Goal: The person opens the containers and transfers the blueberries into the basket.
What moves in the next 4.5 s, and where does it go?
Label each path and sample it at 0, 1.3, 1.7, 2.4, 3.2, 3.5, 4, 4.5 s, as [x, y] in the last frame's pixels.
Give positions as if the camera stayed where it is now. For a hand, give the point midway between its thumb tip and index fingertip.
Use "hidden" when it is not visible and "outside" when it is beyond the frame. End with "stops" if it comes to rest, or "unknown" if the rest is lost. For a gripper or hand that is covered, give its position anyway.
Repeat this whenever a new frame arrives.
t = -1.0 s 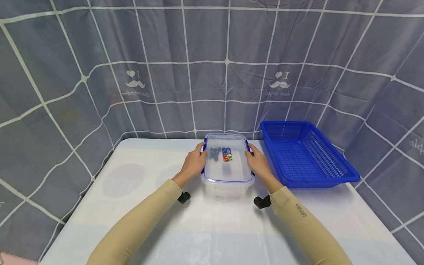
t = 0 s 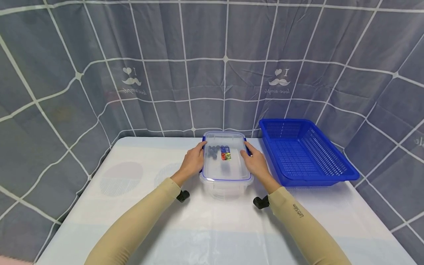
right hand: [241, 145] [241, 145] [241, 145] [245, 145] [250, 149] [248, 150] [241, 147] [242, 147]

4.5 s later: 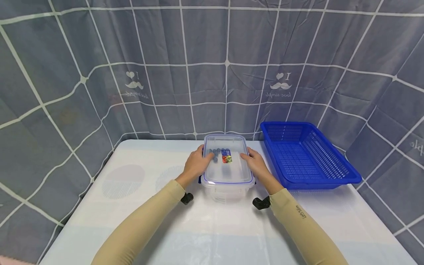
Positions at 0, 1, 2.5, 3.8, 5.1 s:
clear plastic lid with blue rim and sticker: [227, 159] [226, 159] [228, 154] [208, 140] [173, 143]
left hand: [206, 149] [206, 149] [205, 143] [183, 130] [150, 135]
right hand: [243, 150] [242, 149] [246, 142] [226, 127] [190, 132]

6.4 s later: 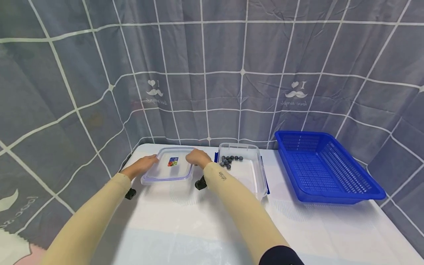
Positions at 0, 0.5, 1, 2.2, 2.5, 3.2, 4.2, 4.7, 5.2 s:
left hand: [154, 157] [154, 159] [154, 162] [153, 157] [162, 153] [194, 152] [215, 152] [219, 154] [218, 154]
right hand: [188, 159] [187, 162] [186, 164] [185, 162] [187, 158] [199, 150] [224, 150] [231, 151] [233, 154]

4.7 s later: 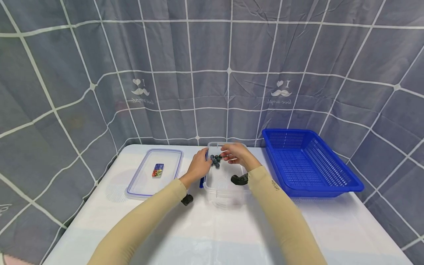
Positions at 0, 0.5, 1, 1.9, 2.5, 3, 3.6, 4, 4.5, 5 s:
blueberry: [217, 166] [217, 166] [217, 166] [217, 166] [216, 166] [216, 165] [217, 165] [217, 163] [215, 157] [219, 147]
right hand: [219, 150] [222, 153] [219, 157] [215, 164] [215, 166] [214, 166] [215, 165] [214, 163] [213, 157] [218, 147]

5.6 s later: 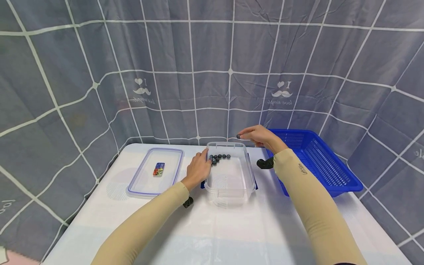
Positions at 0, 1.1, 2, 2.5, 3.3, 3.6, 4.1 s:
blueberry: [239, 136] [273, 136] [287, 146] [291, 151] [291, 164] stops
right hand: [237, 136] [273, 136] [287, 147] [293, 152] [281, 146] [273, 140] [258, 135]

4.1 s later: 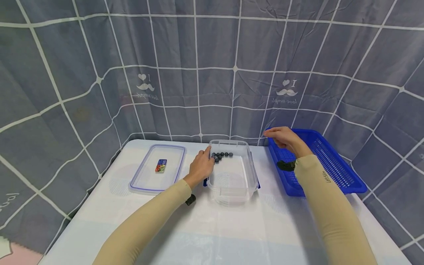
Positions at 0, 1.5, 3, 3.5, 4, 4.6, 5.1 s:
right hand: [262, 134] [222, 140] [227, 153] stops

